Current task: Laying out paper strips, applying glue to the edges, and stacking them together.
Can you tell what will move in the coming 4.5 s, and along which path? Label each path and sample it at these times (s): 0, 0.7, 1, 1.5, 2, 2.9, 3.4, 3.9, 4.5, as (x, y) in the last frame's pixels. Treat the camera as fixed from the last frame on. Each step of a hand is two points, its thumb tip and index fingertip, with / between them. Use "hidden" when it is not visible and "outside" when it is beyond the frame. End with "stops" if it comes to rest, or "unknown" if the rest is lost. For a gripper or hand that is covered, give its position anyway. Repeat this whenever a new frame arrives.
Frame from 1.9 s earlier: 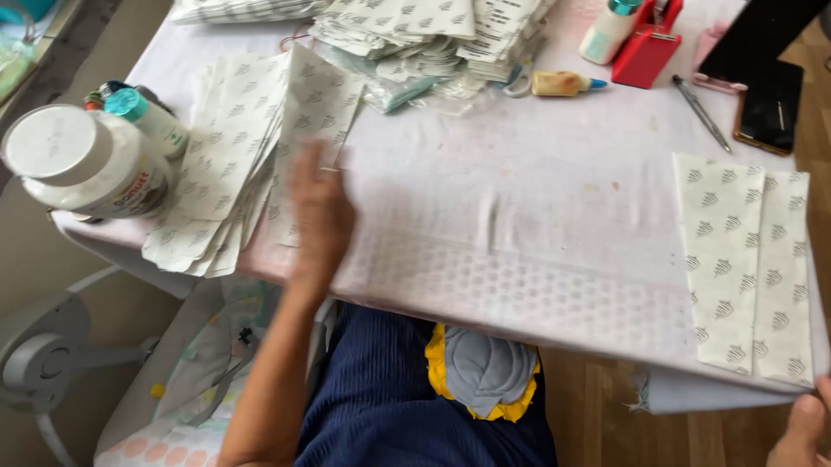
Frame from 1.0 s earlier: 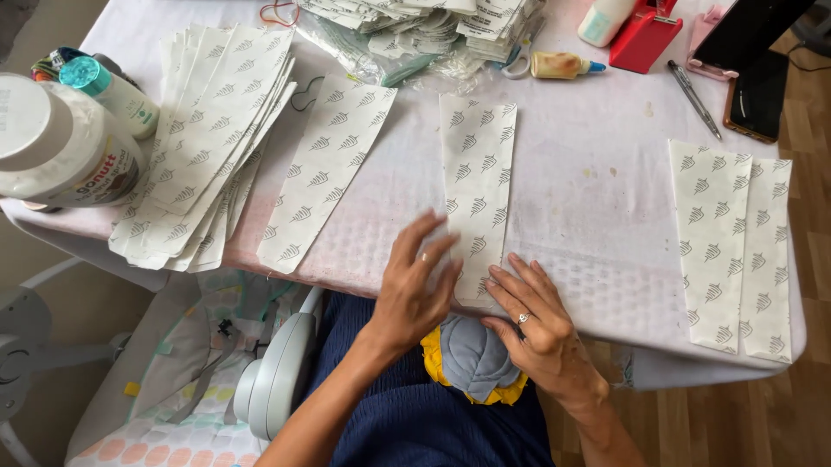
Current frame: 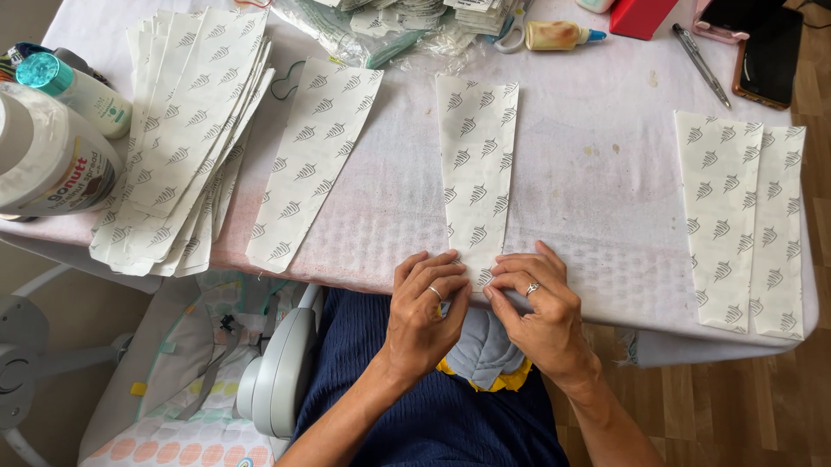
leaf-printed white paper strip: (476, 182) (512, 184) (637, 209) (665, 211) (674, 214) stops
leaf-printed white paper strip: (313, 162) (313, 162) (313, 162) (313, 162) (321, 146) (524, 191) (521, 187) (526, 188) (615, 201)
left hand: (472, 283)/(468, 283) (494, 291)/(514, 249) (611, 312)/(632, 273) (651, 318)/(669, 274) (274, 227)/(286, 176) (500, 307)/(502, 289) (503, 287)/(499, 294) (487, 288)/(510, 258) (603, 303)/(621, 277)
right hand: (483, 285)/(493, 288) (619, 298)/(622, 280) (723, 324)/(732, 304) (714, 323)/(726, 305) (714, 326)/(718, 314) (514, 306)/(521, 293) (518, 292)/(523, 294) (539, 295)/(533, 287) (661, 316)/(672, 292)

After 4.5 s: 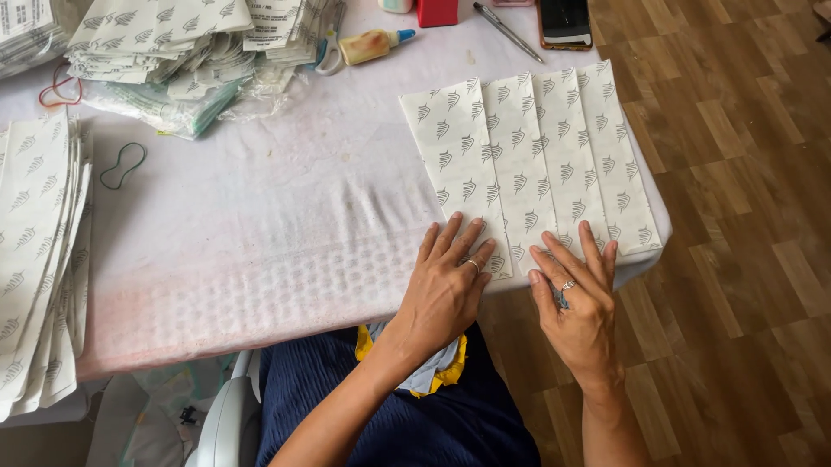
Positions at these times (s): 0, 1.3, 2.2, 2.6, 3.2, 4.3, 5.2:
leaf-printed white paper strip: hidden (219, 173) (354, 195) (361, 196) (363, 192) (414, 186) (428, 186)
leaf-printed white paper strip: hidden hidden (279, 212) (279, 212) (279, 212) (279, 212) (366, 194)
left hand: (486, 275)/(494, 245) (242, 259)/(200, 222) (381, 313)/(369, 291) (377, 310)/(371, 303) (370, 297)/(374, 286) (434, 289)/(434, 259) (406, 263)/(387, 228)
right hand: (533, 269)/(533, 246) (427, 279)/(417, 265) (388, 313)/(380, 292) (390, 307)/(388, 299) (393, 293)/(388, 290) (484, 280)/(483, 256) (438, 288)/(426, 272)

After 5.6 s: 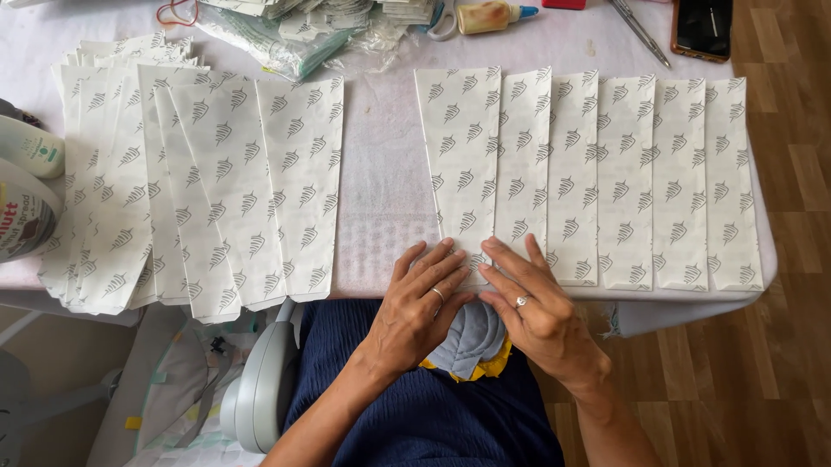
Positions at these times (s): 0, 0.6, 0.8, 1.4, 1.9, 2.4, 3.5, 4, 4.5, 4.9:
leaf-printed white paper strip: (304, 185) (304, 185) (304, 185) (304, 181) (418, 175) (415, 177) (416, 176) (420, 169) stops
leaf-printed white paper strip: (234, 191) (234, 191) (234, 191) (234, 191) (234, 191) (234, 191) (234, 191) (275, 188) (347, 170) (335, 172)
left hand: (476, 292)/(469, 272) (466, 283)/(461, 279) (466, 278)/(465, 272) (314, 275)/(320, 212) (427, 257)/(433, 208) (413, 293)/(411, 273) (405, 272)/(408, 268) (352, 257)/(332, 217) (401, 246)/(390, 205) (357, 257)/(354, 240)
right hand: (478, 289)/(474, 265) (476, 281)/(482, 281) (476, 278)/(480, 276) (488, 277)/(473, 268) (488, 277)/(473, 266) (426, 295)/(424, 276) (424, 277)/(424, 275) (429, 278)/(420, 271) (428, 278)/(417, 268) (432, 279)/(417, 264)

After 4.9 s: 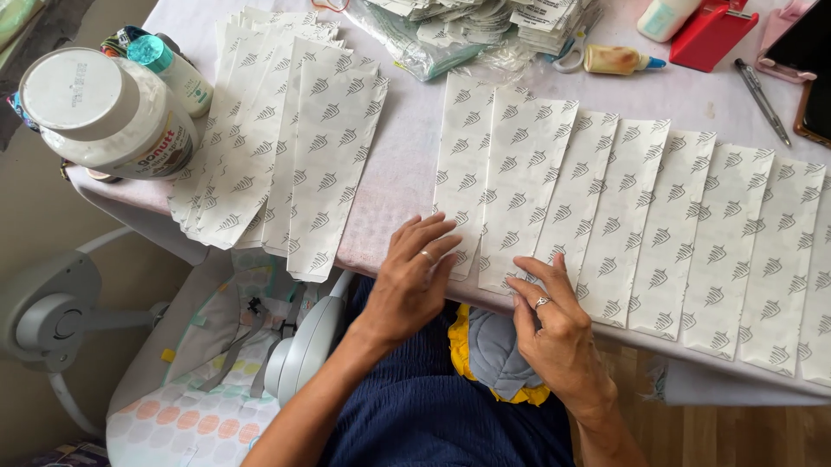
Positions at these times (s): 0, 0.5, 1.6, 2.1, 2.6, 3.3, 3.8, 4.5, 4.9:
leaf-printed white paper strip: (462, 171) (458, 177) (457, 188) stops
leaf-printed white paper strip: (330, 171) (330, 171) (337, 169) (407, 167) (397, 172) (398, 166) (400, 162) (411, 170) (411, 170)
leaf-printed white paper strip: (284, 153) (284, 153) (284, 153) (284, 153) (284, 153) (284, 153) (284, 153) (349, 145) (347, 146)
left hand: (454, 254)/(459, 238) (439, 284)/(446, 264) (394, 239)/(363, 204) (451, 239)/(427, 197) (383, 279)/(380, 262) (383, 260)/(386, 257) (391, 254)/(387, 252) (392, 237)/(375, 210) (370, 240)/(364, 215)
right hand: (520, 293)/(509, 275) (454, 286)/(454, 271) (459, 279)/(454, 267) (461, 277)/(452, 266) (464, 274)/(445, 259) (402, 268)/(406, 266) (403, 262)/(406, 261) (403, 263)/(400, 250) (406, 263)/(400, 251)

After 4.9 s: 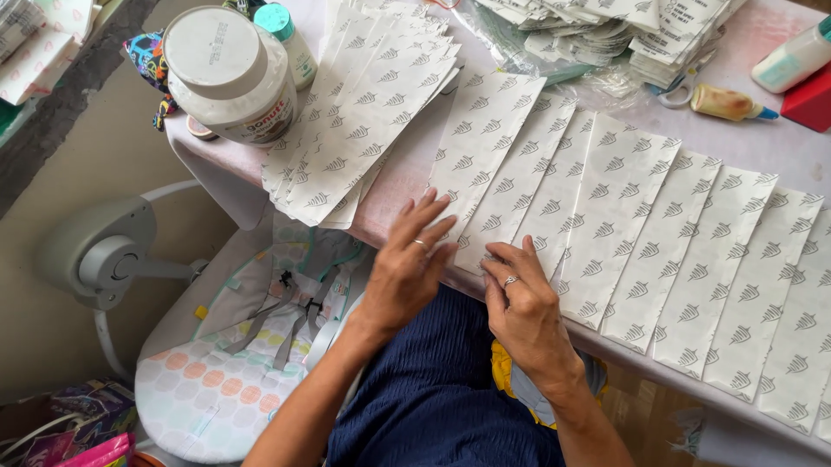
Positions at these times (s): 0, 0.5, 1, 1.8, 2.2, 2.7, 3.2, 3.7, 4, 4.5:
leaf-printed white paper strip: hidden hidden hidden (376, 84) (383, 87) (439, 138) stops
left hand: (456, 243)/(458, 218) (420, 251)/(423, 244) (427, 238)/(425, 238) (366, 154)/(357, 124) (359, 131)/(355, 132) (423, 191)/(434, 170) (410, 191)/(412, 183) (371, 228)/(380, 225) (375, 225)/(380, 223) (374, 217)/(381, 211)
right hand: (486, 272)/(482, 259) (432, 259)/(439, 251) (440, 251)/(447, 253) (443, 256)/(444, 256) (441, 257)/(443, 258) (440, 257)/(440, 256) (448, 258)/(442, 249) (389, 242)/(396, 232) (390, 235)/(399, 233) (400, 231)/(404, 229)

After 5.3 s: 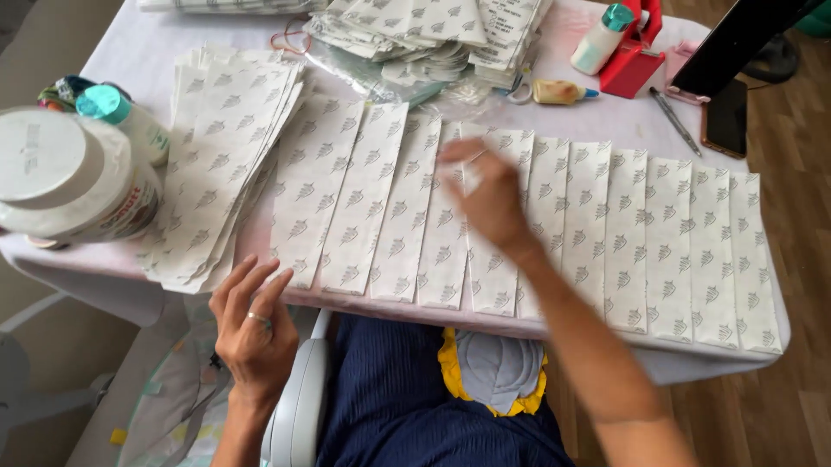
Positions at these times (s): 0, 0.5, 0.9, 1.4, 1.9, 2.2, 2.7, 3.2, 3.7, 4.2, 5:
yellowish glue bottle with blue tip: (560, 92) (558, 94) outside outside (821, 365) (817, 365) (817, 368) (815, 369) (824, 372) outside outside
left hand: (267, 283)/(290, 274) (438, 255)/(461, 250) (687, 295)/(716, 277) (740, 330)/(741, 335) (727, 362)/(741, 334) (726, 361)/(743, 332) (727, 361)/(743, 332) (728, 361)/(743, 333) (723, 361)/(738, 332) (713, 359)/(734, 331) (748, 343)/(736, 341)
right hand: (442, 177)/(441, 162) (563, 105)/(568, 83) outside outside (817, 366)/outside (818, 368)/outside (818, 371)/outside (818, 371)/outside (827, 372)/outside outside outside

